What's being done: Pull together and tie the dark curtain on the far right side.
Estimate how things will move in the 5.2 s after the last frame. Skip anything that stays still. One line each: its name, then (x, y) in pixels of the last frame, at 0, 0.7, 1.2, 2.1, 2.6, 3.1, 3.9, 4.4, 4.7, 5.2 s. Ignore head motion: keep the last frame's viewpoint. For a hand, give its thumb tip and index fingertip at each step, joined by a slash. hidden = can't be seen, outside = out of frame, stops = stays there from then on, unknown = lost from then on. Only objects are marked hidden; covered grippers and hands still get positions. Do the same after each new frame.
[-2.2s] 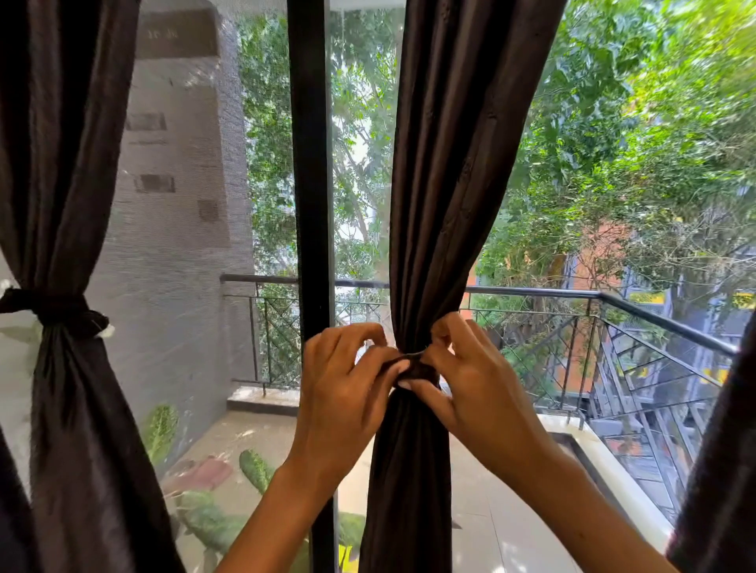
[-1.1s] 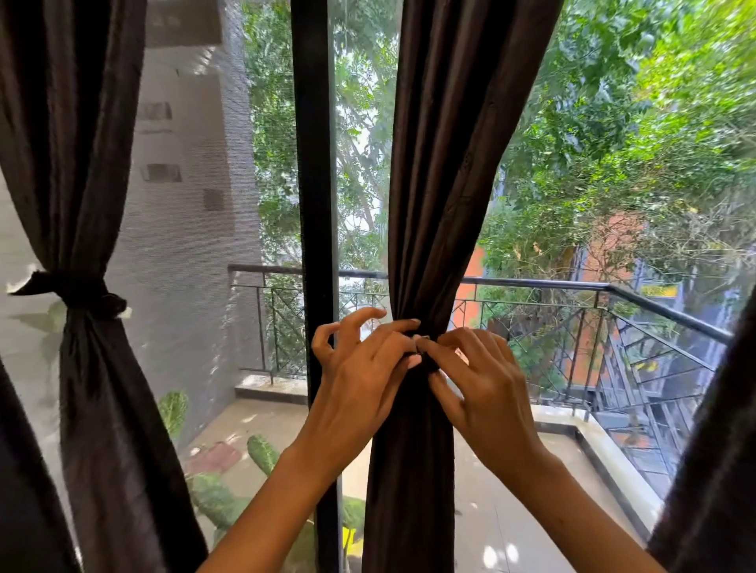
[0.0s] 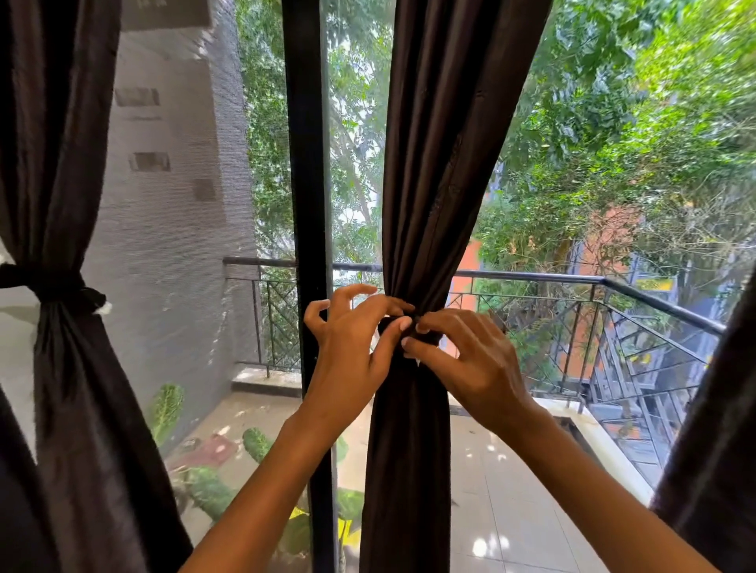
dark brown curtain: (425, 254) (426, 246) (430, 250) (424, 253) (428, 249) outside stops
dark brown curtain: (718, 437) (718, 437) (718, 437) (718, 437) (718, 437) (718, 437) (718, 437) (718, 437) outside outside
dark fabric tieback with white tag: (412, 331) (409, 333) (411, 338) (411, 346) (407, 343) (421, 342) (428, 346) stops
left hand: (405, 315)/(411, 308) (379, 292)/(368, 305) (423, 363)/(405, 340) (401, 335)/(392, 328) (371, 311)/(336, 321) (381, 318)/(384, 311) outside outside outside outside
right hand: (412, 337)/(416, 320) (426, 349)/(424, 348) (428, 357)/(429, 346) (424, 383)/(433, 379) (433, 377)/(443, 376) (466, 370)/(455, 357) outside outside outside outside

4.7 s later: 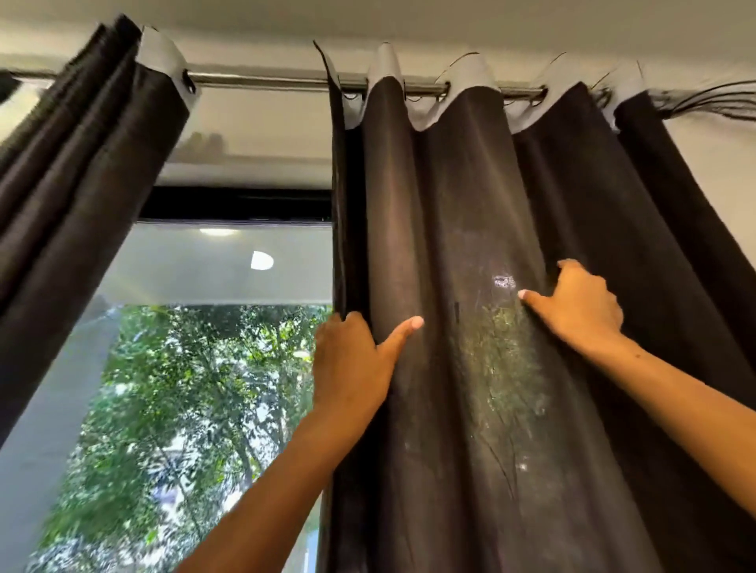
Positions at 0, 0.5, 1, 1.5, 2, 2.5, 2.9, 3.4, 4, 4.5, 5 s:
dark brown curtain: (502, 331) (512, 310) (493, 308) (410, 310) (447, 311) (398, 323) (401, 554) outside outside outside outside
left hand: (419, 315)/(367, 345) (462, 335)/(405, 340) (374, 330)/(369, 327) (393, 311)/(370, 329) (383, 323)/(365, 334) (398, 418)/(388, 432) outside outside outside unknown
right hand: (523, 294)/(561, 271) (439, 282)/(429, 282) (485, 271)/(560, 242) (397, 234)/(386, 245) (508, 263)/(526, 242) (436, 364)/(428, 335) outside/(431, 569) outside unknown

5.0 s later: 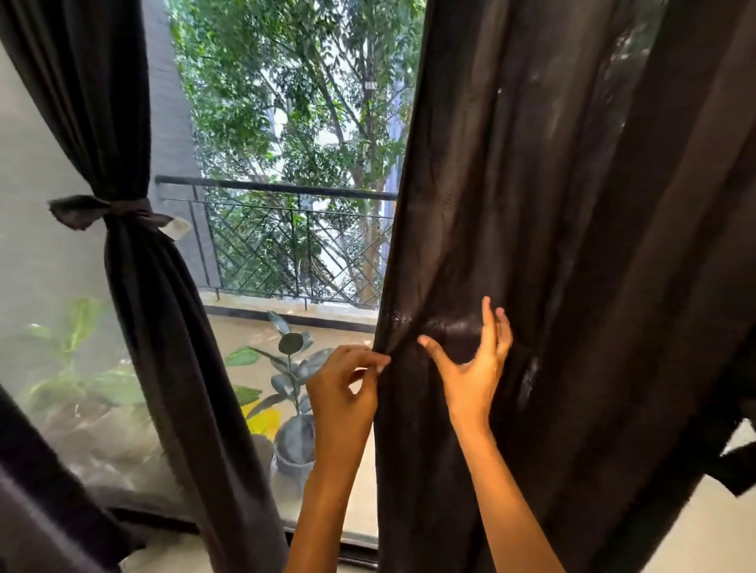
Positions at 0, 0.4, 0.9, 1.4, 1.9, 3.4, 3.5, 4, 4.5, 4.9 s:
dark brown curtain: (555, 284) (531, 290) (529, 290) (539, 293) (560, 297) (556, 277) (557, 274) (546, 280) (535, 285) (528, 277)
left hand: (371, 368)/(389, 359) (352, 363)/(365, 348) (391, 362)/(388, 346) (381, 364)/(381, 360) (394, 369)/(395, 357) (390, 364)/(394, 358) (399, 369)/(403, 362) (396, 366)/(393, 358) (381, 363)/(383, 357) (402, 369)/(398, 356)
right hand: (423, 337)/(486, 300) (409, 348)/(418, 348) (379, 396)/(380, 355) (439, 362)/(442, 396) (390, 405)/(397, 358) (449, 371)/(474, 342) (429, 380)/(432, 358) (412, 405)/(394, 353) (423, 368)/(429, 361) (393, 421)/(393, 367)

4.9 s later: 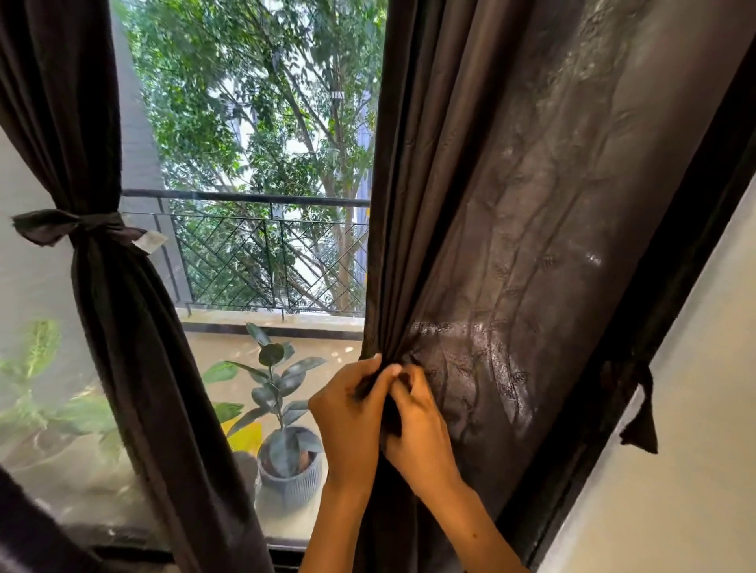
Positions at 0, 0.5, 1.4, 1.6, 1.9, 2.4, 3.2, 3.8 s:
dark brown curtain: (502, 272) (530, 270) (527, 267) (508, 259) (490, 256) (491, 252) (450, 256) (451, 248)
left hand: (390, 366)/(385, 354) (384, 360)/(387, 363) (393, 365)/(394, 364) (403, 371)/(405, 367) (396, 371)/(392, 363) (388, 363)/(384, 360) (397, 369)/(395, 361) (381, 358)/(380, 354)
right hand: (383, 418)/(380, 366) (431, 358)/(442, 353) (444, 375)/(455, 409) (410, 407)/(408, 362) (403, 410)/(395, 358) (426, 356)/(458, 324) (399, 388)/(401, 349) (425, 354)/(482, 320)

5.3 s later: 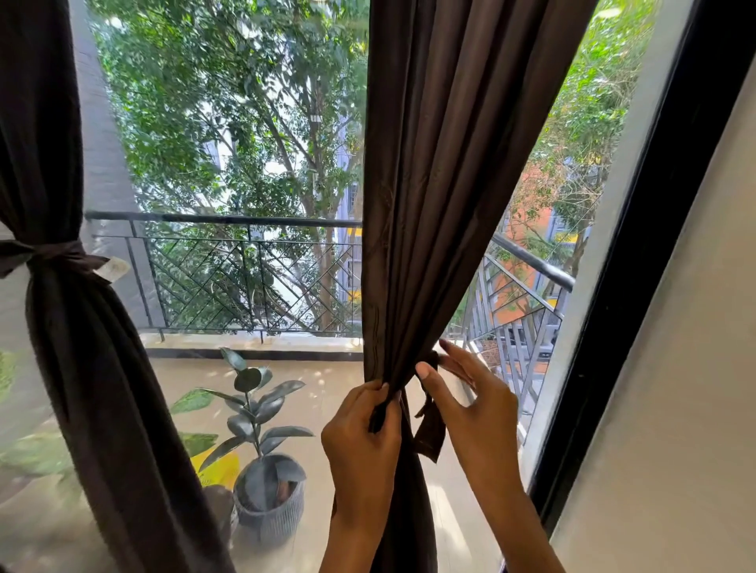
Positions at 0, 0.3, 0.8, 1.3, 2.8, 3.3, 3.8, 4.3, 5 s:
dark brown curtain: (425, 272) (423, 265) (441, 258) (476, 263) (443, 278) (454, 271) (503, 280) (499, 273) (490, 263)
dark fabric tieback: (430, 419) (431, 389) (469, 408) (508, 429) (420, 384) (424, 379) (466, 387) (467, 369) (459, 365)
left hand: (391, 397)/(392, 386) (399, 403)/(395, 383) (432, 414)/(423, 394) (384, 364)/(394, 333) (425, 414)/(426, 411) (408, 386)/(433, 354) (444, 389)/(459, 370) (447, 374)/(452, 368) (445, 372)/(458, 364)
right hand: (418, 367)/(432, 338) (397, 365)/(402, 348) (398, 368)/(407, 358) (450, 380)/(443, 361) (420, 420)/(395, 377) (433, 402)/(413, 365) (449, 407)/(455, 385) (476, 354)/(491, 359) (472, 389)/(466, 354)

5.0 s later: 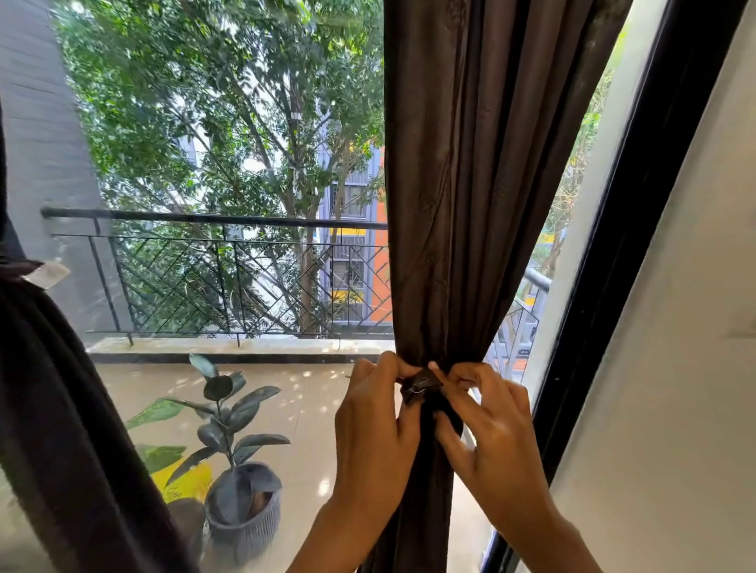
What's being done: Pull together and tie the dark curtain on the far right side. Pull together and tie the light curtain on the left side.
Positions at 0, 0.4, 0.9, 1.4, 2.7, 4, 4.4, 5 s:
dark brown curtain: (457, 272) (450, 278) (450, 286) (447, 272) (531, 253) hidden hidden hidden
dark fabric tieback: (423, 384) (426, 382) (422, 383) (418, 383) (522, 340) hidden hidden hidden
left hand: (413, 387)/(425, 381) (416, 381)/(426, 375) (421, 369)/(422, 367) (372, 346)/(365, 338) (608, 387)/(620, 378) outside outside outside
right hand: (442, 404)/(435, 366) (451, 397)/(438, 393) (422, 392)/(417, 389) (436, 397)/(440, 399) (668, 407)/(688, 396) outside outside outside

